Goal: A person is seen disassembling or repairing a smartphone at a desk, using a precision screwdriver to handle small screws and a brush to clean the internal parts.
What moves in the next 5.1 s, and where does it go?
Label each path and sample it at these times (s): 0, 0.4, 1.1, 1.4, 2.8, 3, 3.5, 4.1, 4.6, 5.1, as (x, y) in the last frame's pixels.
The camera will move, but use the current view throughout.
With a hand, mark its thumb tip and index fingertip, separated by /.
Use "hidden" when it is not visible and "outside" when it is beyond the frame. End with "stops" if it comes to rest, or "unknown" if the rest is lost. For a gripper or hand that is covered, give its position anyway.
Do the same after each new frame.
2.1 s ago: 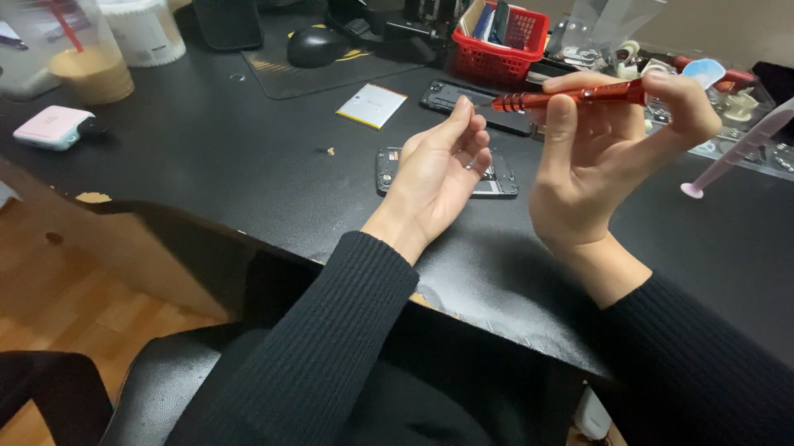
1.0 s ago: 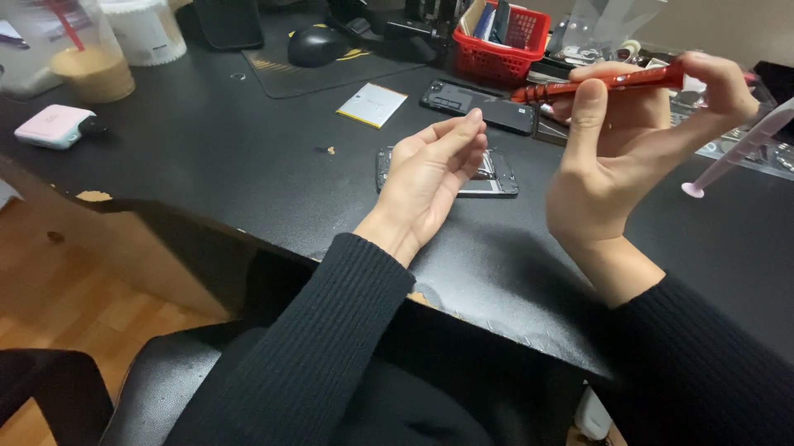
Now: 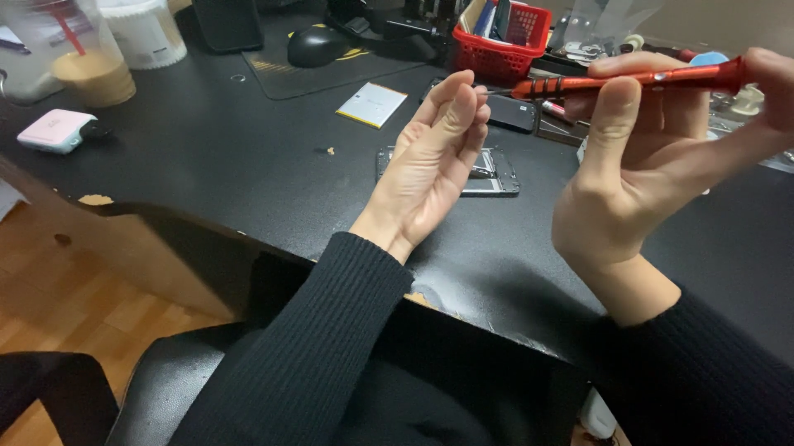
red precision screwdriver: (620, 83) (621, 80) (450, 94) (438, 102) (479, 90) (516, 92) (553, 109) (532, 110) (526, 105) (519, 103)
opened smartphone body: (473, 173) (473, 173) (473, 173) (473, 173) (473, 173) (473, 173) (473, 173) (473, 173) (410, 172) (408, 172)
left hand: (461, 102)/(468, 78) (470, 111)/(470, 81) (398, 104)/(412, 117) (368, 102)/(403, 127) (386, 103)/(438, 85) (450, 115)/(468, 141) (499, 163)/(509, 146) (491, 110)/(495, 96) (491, 113)/(496, 102) (494, 115)/(482, 101)
right hand: (630, 72)/(730, 65) (626, 69)/(729, 53) (459, 71)/(504, 36) (438, 88)/(468, 48) (492, 70)/(538, 40) (538, 66)/(581, 45) (570, 82)/(603, 74) (533, 93)/(561, 64) (520, 95)/(557, 48) (513, 96)/(536, 64)

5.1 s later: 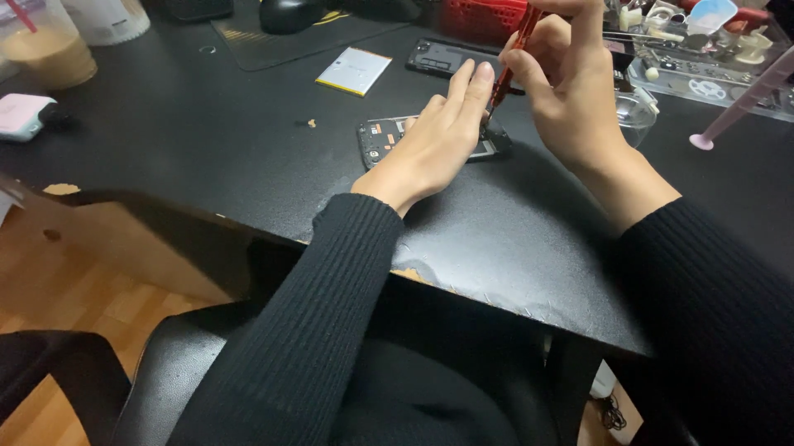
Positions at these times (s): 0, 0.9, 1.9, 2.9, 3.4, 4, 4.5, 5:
red precision screwdriver: (514, 57) (515, 39) (519, 47) (526, 46) (523, 49) (517, 45) stops
opened smartphone body: (395, 139) (444, 135) stops
left hand: (487, 69)/(473, 57) (476, 157)/(428, 84) (477, 158)/(430, 88) (477, 159)/(435, 93) stops
right hand: (507, 50)/(531, 9) (504, 39)/outside (510, 43)/outside (521, 32)/outside (512, 43)/outside (508, 41)/outside (508, 34)/outside (514, 42)/outside

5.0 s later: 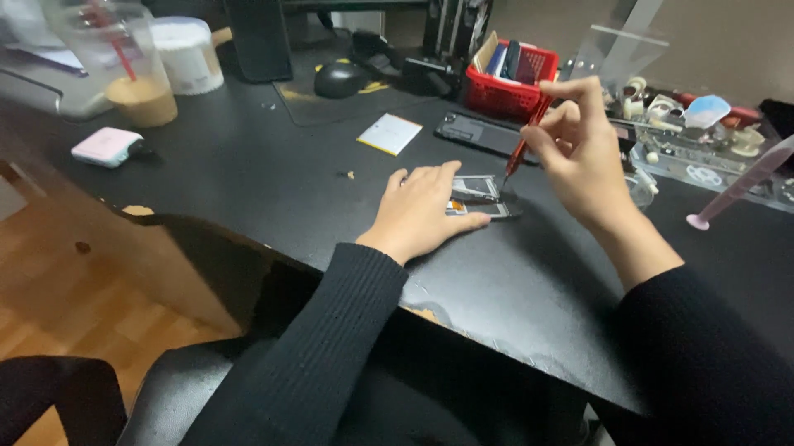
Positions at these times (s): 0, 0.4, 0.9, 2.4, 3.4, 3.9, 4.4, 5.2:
left hand: (487, 218)/(457, 166) (481, 217)/(456, 174) (478, 221)/(456, 187) stops
right hand: (526, 129)/(545, 93) (524, 132)/(543, 87) (518, 141)/(544, 101) (528, 142)/(550, 94) (525, 143)/(537, 95) (517, 147)/(537, 101) stops

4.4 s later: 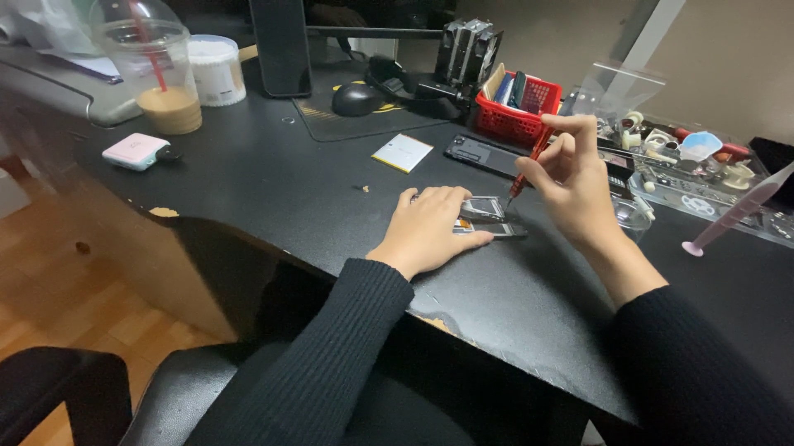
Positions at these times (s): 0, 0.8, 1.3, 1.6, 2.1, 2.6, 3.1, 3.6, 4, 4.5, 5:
right hand: (521, 160)/(549, 119) (522, 160)/(550, 120) (530, 152)/(552, 118) (528, 156)/(548, 116) (522, 153)/(555, 120) (540, 161)/(557, 114) (533, 161)/(552, 116) (520, 158)/(551, 117) (521, 160)/(551, 117) (532, 165)/(550, 119) (526, 163)/(548, 122)

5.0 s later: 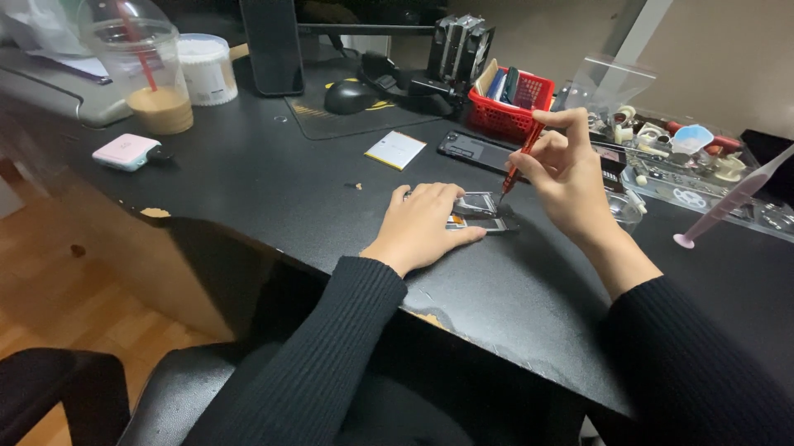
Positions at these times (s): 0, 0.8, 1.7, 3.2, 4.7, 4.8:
red precision screwdriver: (522, 155) (521, 157) (561, 145) (528, 228) stops
pink toothbrush: (732, 201) (732, 201) (732, 201) (732, 201) (500, 194) (525, 195)
left hand: (481, 230)/(461, 193) (479, 231)/(461, 194) (485, 230)/(463, 198) (481, 243)/(453, 163) (467, 227)/(420, 146) (448, 213)/(415, 147)
right hand: (517, 158)/(539, 117) (509, 155)/(539, 116) (555, 137)/(607, 113) (673, 173)/(682, 157) (501, 197)/(496, 190) (529, 197)/(519, 191)

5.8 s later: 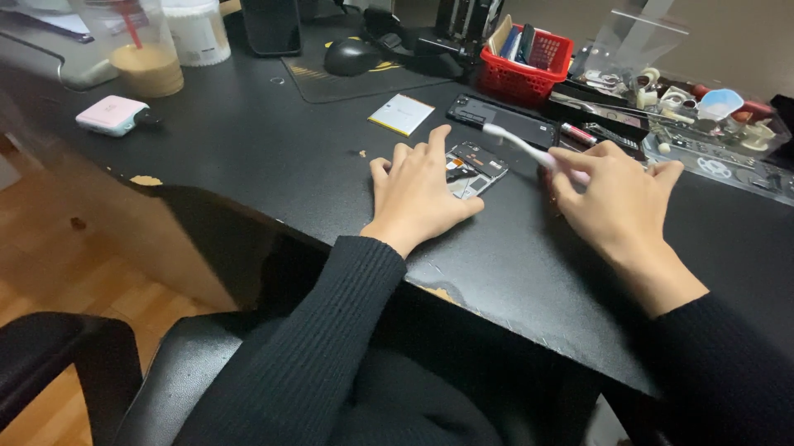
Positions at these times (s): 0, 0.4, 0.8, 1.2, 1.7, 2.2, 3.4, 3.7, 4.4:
opened smartphone body: (460, 177) (457, 175) (455, 171) stops
pink toothbrush: (548, 160) (540, 159) (544, 161) (547, 165) (548, 169) (558, 163) (546, 171) (541, 172) (530, 167)
left hand: (476, 200)/(442, 129) (471, 197)/(441, 130) (470, 193)/(438, 133) (469, 191)/(436, 138) (465, 187)/(435, 142) (458, 180)/(431, 142) (454, 179)/(434, 139) (457, 181)/(436, 139) (459, 190)/(438, 133)
right hand: (553, 166)/(546, 160) (548, 166)/(541, 159) (545, 170)/(558, 174) (545, 173)/(556, 180) (546, 178)/(556, 183) (556, 175)/(565, 178) (548, 181)/(559, 185) (545, 179)/(555, 183) (534, 177)/(540, 172)

